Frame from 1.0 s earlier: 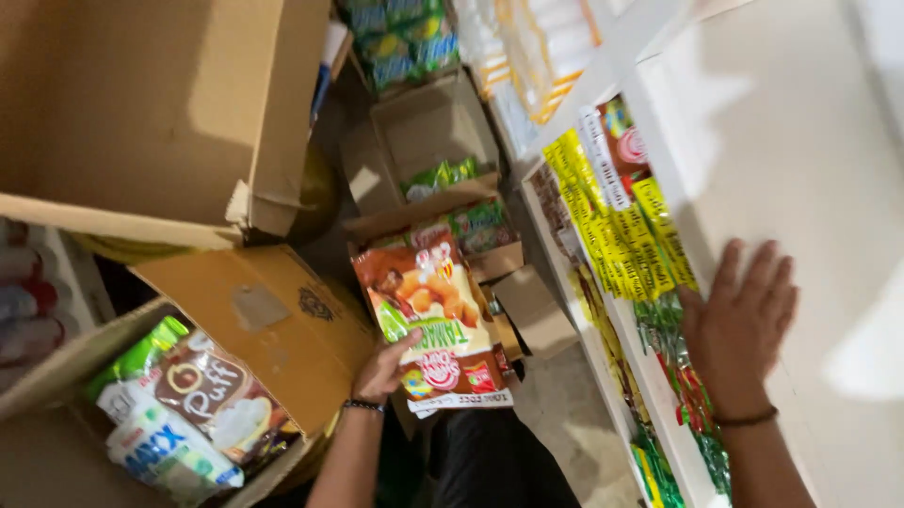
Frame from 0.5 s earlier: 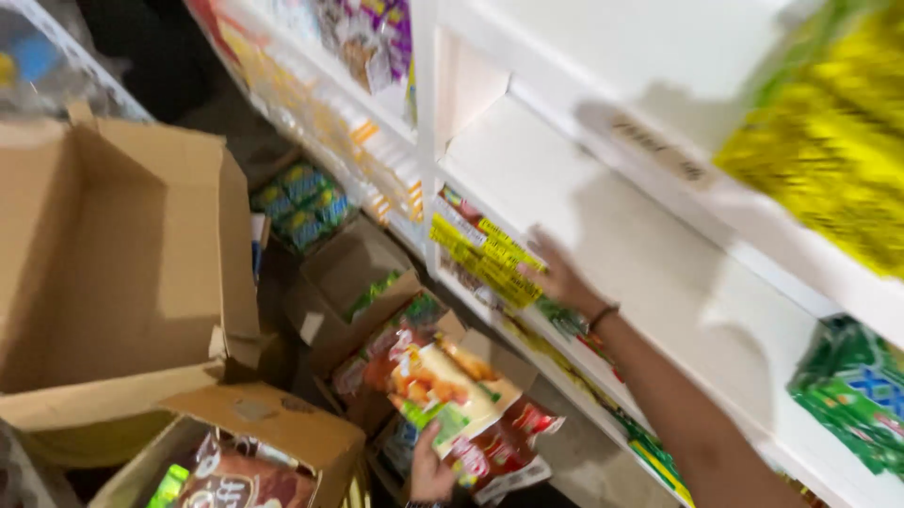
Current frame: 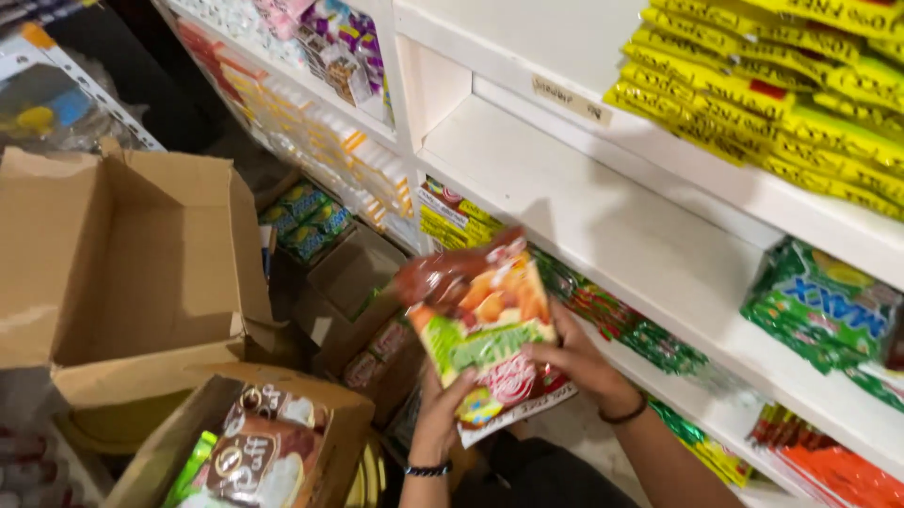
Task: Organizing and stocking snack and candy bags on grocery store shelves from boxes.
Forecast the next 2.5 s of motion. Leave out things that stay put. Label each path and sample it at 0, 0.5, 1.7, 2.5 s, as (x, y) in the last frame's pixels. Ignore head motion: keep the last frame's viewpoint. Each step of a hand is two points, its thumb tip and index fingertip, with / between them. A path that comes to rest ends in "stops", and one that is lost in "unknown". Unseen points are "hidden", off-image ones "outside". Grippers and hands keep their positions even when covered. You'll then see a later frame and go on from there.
bunch of brown tamarind candy bags: (484, 336) (572, 316) (611, 59) outside
left hand: (473, 371)/(458, 338) (573, 348)/(553, 316) (546, 101)/(554, 86) outside
right hand: (525, 353)/(524, 304) (612, 286)/(611, 249) (744, 147)/(715, 61) (713, 4)/outside

